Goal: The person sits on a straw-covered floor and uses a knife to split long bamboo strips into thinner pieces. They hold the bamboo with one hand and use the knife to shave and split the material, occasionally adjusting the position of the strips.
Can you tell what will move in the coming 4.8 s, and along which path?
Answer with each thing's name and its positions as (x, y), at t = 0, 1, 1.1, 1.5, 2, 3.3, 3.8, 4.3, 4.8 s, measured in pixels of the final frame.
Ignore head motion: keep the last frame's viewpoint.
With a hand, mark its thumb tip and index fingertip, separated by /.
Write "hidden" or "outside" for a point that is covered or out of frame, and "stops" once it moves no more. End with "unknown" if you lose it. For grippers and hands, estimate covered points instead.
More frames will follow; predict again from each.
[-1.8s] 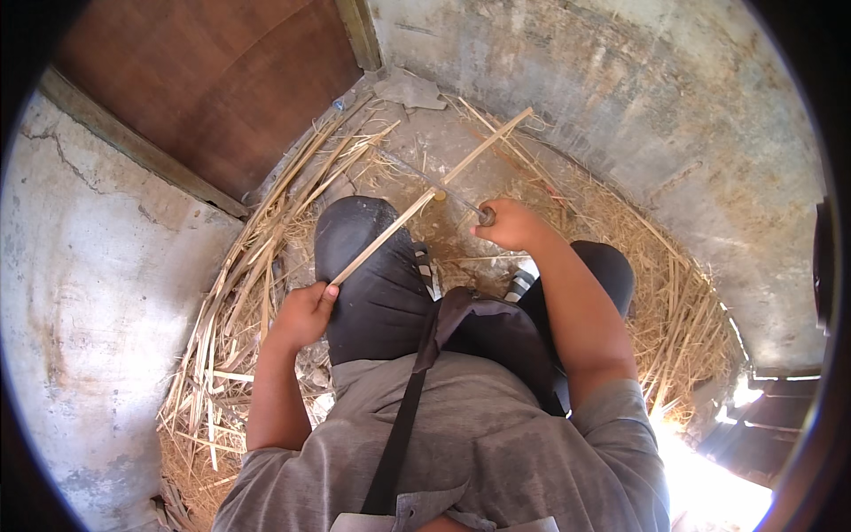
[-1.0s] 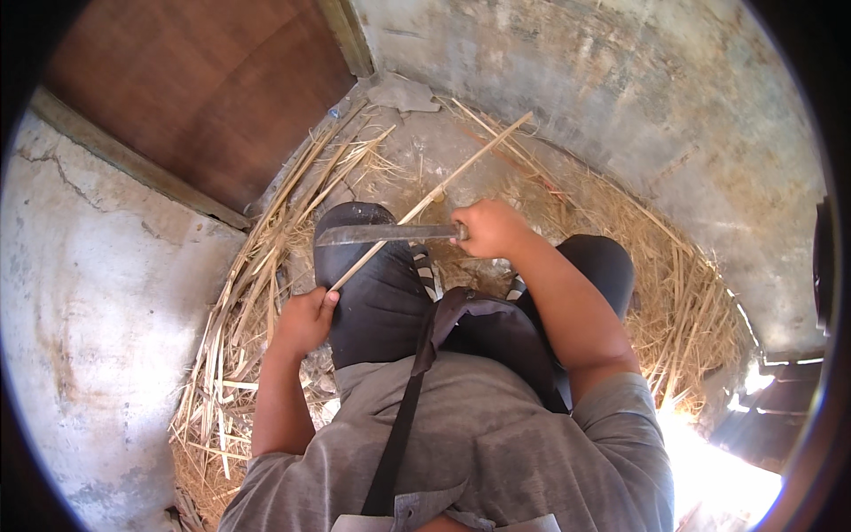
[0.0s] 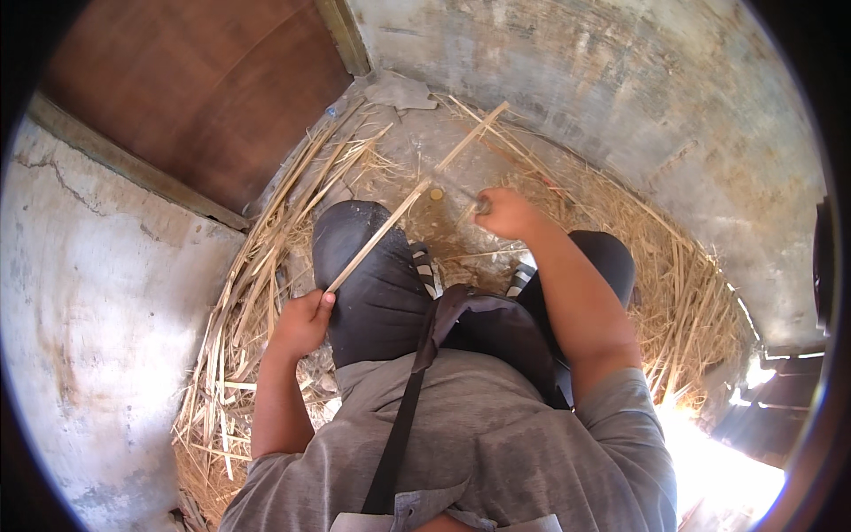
long knife: (447, 184) (448, 175) (446, 170) (455, 173) (404, 221) (424, 201) (457, 175) (469, 170) (472, 168)
thin bamboo strip: (412, 198) (407, 203) (408, 196) (410, 202) (413, 203) (412, 205) (412, 207) (402, 225) (390, 227)
left hand: (332, 295)/(322, 312) (332, 301)/(327, 325) (332, 302)/(327, 325) (333, 306)/(324, 320) (333, 307)/(323, 318) (336, 307)/(324, 319) (338, 307)/(325, 319) (315, 321)/(304, 340) (303, 332)/(296, 354)
right hand: (472, 221)/(481, 203) (477, 214)/(488, 197) (473, 214)/(484, 198) (474, 208)/(486, 194) (457, 240)/(463, 219) (464, 236)/(469, 214) (474, 214)/(486, 196) (482, 207)/(494, 191) (485, 210)/(496, 191)

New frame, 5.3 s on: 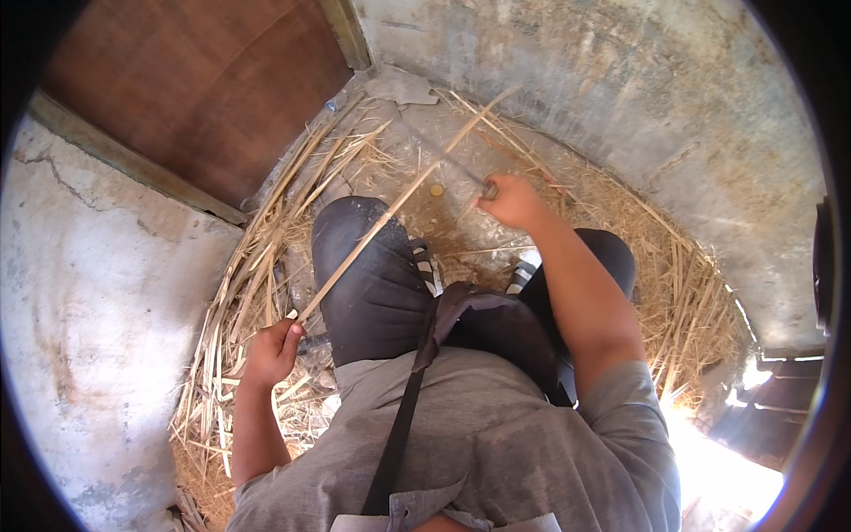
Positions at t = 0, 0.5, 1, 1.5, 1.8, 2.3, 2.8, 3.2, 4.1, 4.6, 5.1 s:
long knife: (455, 164) (489, 152) (492, 153) (488, 158) (457, 183) (501, 147) (486, 165) (482, 161) (465, 186) (457, 191) (499, 151)
thin bamboo strip: (390, 213) (376, 235) (376, 239) (374, 240) (373, 238) (365, 228) (381, 230) (381, 228) (377, 227) (374, 229) (374, 221)
left hand: (301, 326)/(298, 333) (283, 336)/(293, 347) (278, 333)/(277, 344) (273, 333)/(269, 335) (270, 331)/(265, 330) (268, 335)/(264, 335) (284, 322)/(277, 324) (283, 323)/(275, 324) (277, 324)/(268, 326) (278, 323)/(271, 326) (282, 327)/(279, 337)
right hand: (474, 204)/(484, 191) (491, 187)/(504, 177) (500, 192)/(508, 178) (502, 202)/(510, 183) (493, 212)/(501, 191) (502, 183)/(519, 168) (490, 199)/(500, 184) (484, 205)/(496, 194) (473, 215)/(481, 195) (471, 215)/(480, 195) (490, 172)/(506, 168)

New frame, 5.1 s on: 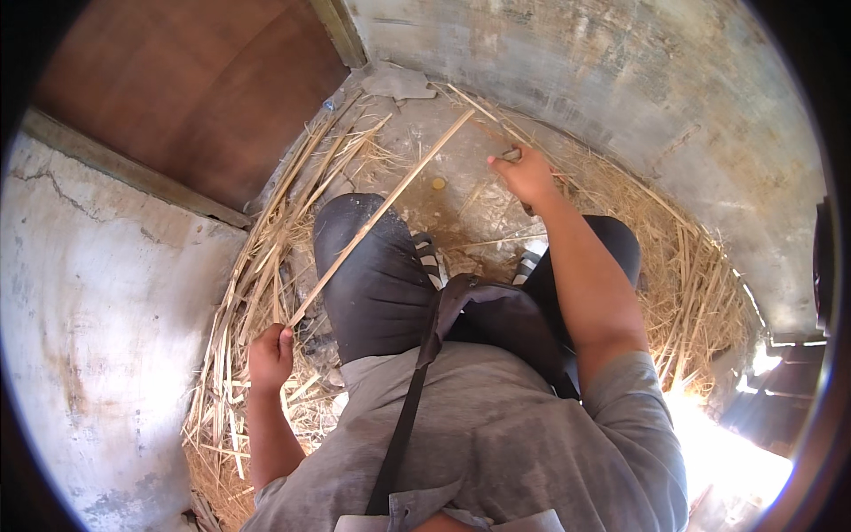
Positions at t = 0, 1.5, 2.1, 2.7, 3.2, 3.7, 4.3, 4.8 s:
long knife: (497, 141) (457, 173) (451, 170) (463, 176) (471, 163) (455, 168) (432, 193) (421, 199)
thin bamboo strip: (375, 217) (393, 206) (399, 206) (402, 207) (402, 201) (407, 208) (406, 197) (407, 198)
left hand: (288, 327)/(286, 337) (317, 305)/(311, 315) (316, 304)/(309, 315) (316, 301)/(307, 317) (320, 300)/(312, 313) (326, 299)/(314, 306) (326, 299)/(313, 313) (324, 300)/(312, 313)
right hand: (489, 163)/(505, 158) (474, 215)/(479, 195) (476, 210)/(482, 194) (478, 208)/(484, 192) (480, 207)/(490, 192) (473, 204)/(480, 188) (461, 224)/(466, 205) (461, 222)/(463, 201)

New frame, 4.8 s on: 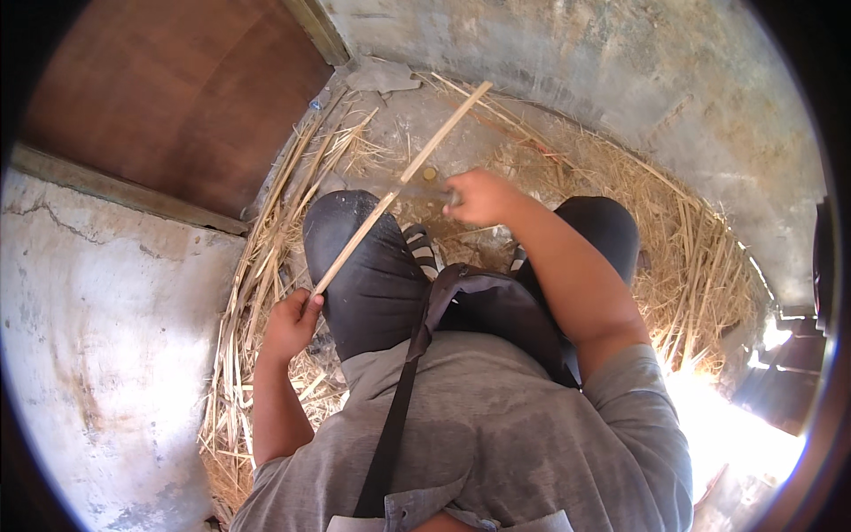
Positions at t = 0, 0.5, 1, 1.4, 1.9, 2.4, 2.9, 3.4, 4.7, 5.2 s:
long knife: (410, 190) (420, 159) (436, 161) (471, 131) (455, 150) (442, 156) (473, 127) (470, 142) (458, 164) (402, 185)
thin bamboo strip: (395, 190) (393, 186) (395, 192) (380, 195) (379, 199) (393, 197) (401, 200) (396, 189) (397, 197) (400, 199)
left hand: (318, 298)/(308, 312) (319, 299)/(318, 304) (321, 300)/(315, 316) (310, 308)/(305, 325) (311, 311)/(309, 334) (322, 308)/(316, 321) (331, 297)/(321, 312) (326, 295)/(319, 312) (321, 299)/(315, 313) (324, 302)/(314, 306)
right hand: (451, 211)/(453, 188) (460, 192)/(467, 173) (461, 192)/(468, 171) (472, 170)/(486, 152) (465, 183)/(475, 165) (451, 190)/(462, 173) (476, 175)/(487, 170) (473, 182)/(481, 160) (469, 195)/(477, 172) (453, 207)/(461, 182)

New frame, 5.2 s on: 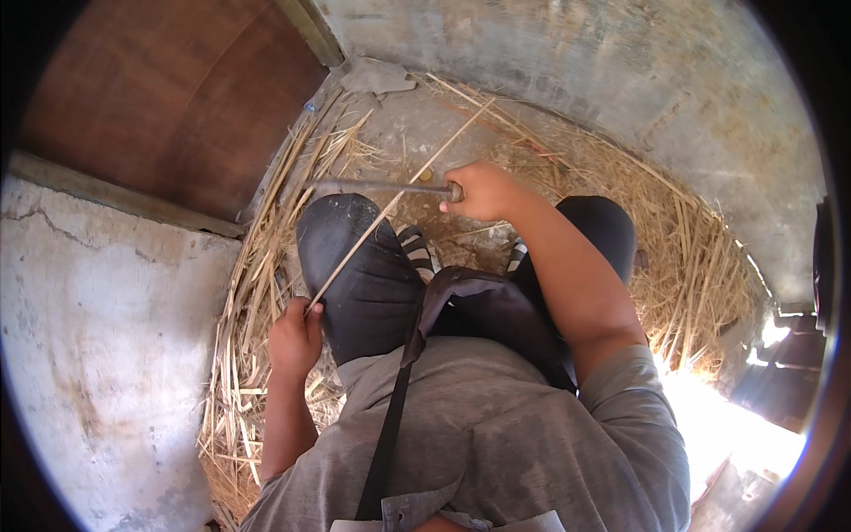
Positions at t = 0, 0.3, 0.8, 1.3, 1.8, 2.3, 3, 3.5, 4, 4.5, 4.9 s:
long knife: (396, 188) (452, 155) (442, 172) (427, 184) (407, 186) (402, 196) (519, 88) (542, 63) (550, 96) (554, 95) (558, 93)
thin bamboo strip: (395, 201) (395, 201) (393, 195) (392, 196) (386, 199) (386, 205) (217, 241) hidden hidden hidden hidden
bamboo strip with tangled shavings: hidden hidden hidden hidden hidden hidden (263, 310) (274, 299) (267, 310) (178, 304) (147, 347)
left hand: (320, 306)/(310, 310) (320, 301)/(309, 314) (315, 297)/(304, 313) (311, 301)/(303, 318) (310, 303)/(302, 320) (307, 314)/(301, 329) (197, 292)/(184, 289) (299, 348)/(280, 347) (277, 358)/(276, 366) (144, 380)/(140, 383) (137, 420)/(138, 428)
right hand: (448, 209)/(456, 183) (463, 190)/(471, 167) (458, 199)/(464, 171) (451, 207)/(456, 182) (450, 206)/(453, 181) (447, 207)/(452, 184) (503, 134)/(518, 139) (545, 120)/(559, 125) (569, 148)/(580, 150) stops

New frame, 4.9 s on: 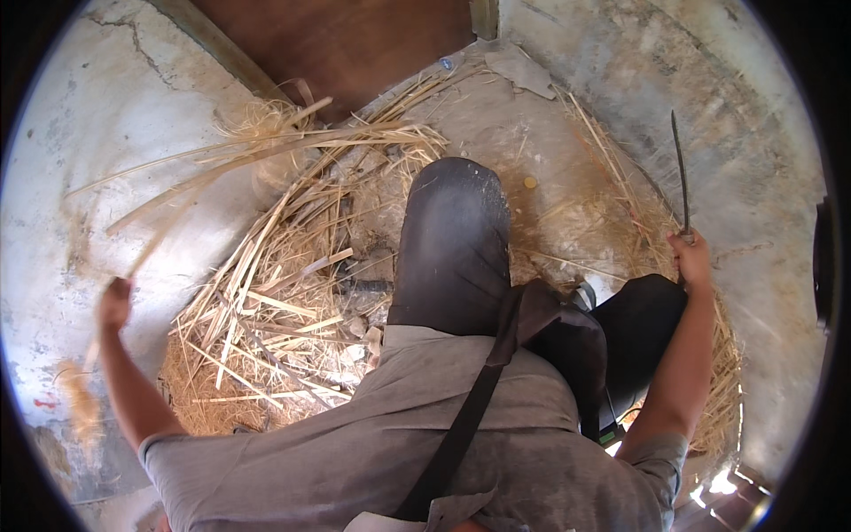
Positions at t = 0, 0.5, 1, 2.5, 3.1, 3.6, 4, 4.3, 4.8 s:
long knife: (683, 184) (689, 189) (676, 184) (654, 220) (576, 148) (609, 167) (593, 171) (604, 172) (608, 181)
bamboo strip with tangled shavings: (179, 213) (265, 243) (207, 182) (336, 246) (451, 140) (507, 170) (491, 194) (508, 187) (513, 195)
left hand: (130, 282)/(126, 290) (251, 312)/(246, 325) (215, 269)/(218, 276) (300, 306)/(295, 314) (348, 253)/(331, 269) (363, 255)/(346, 265) (336, 264)/(316, 273) (372, 253)/(354, 250) (384, 252)/(369, 260)
right hand: (670, 234)/(677, 237) (671, 235)/(677, 240) (666, 236)/(681, 230) (656, 249)/(670, 245) (603, 199)/(617, 187) (616, 208)/(623, 197) (616, 217)/(623, 207) (615, 212)/(625, 204) (607, 211)/(615, 203)

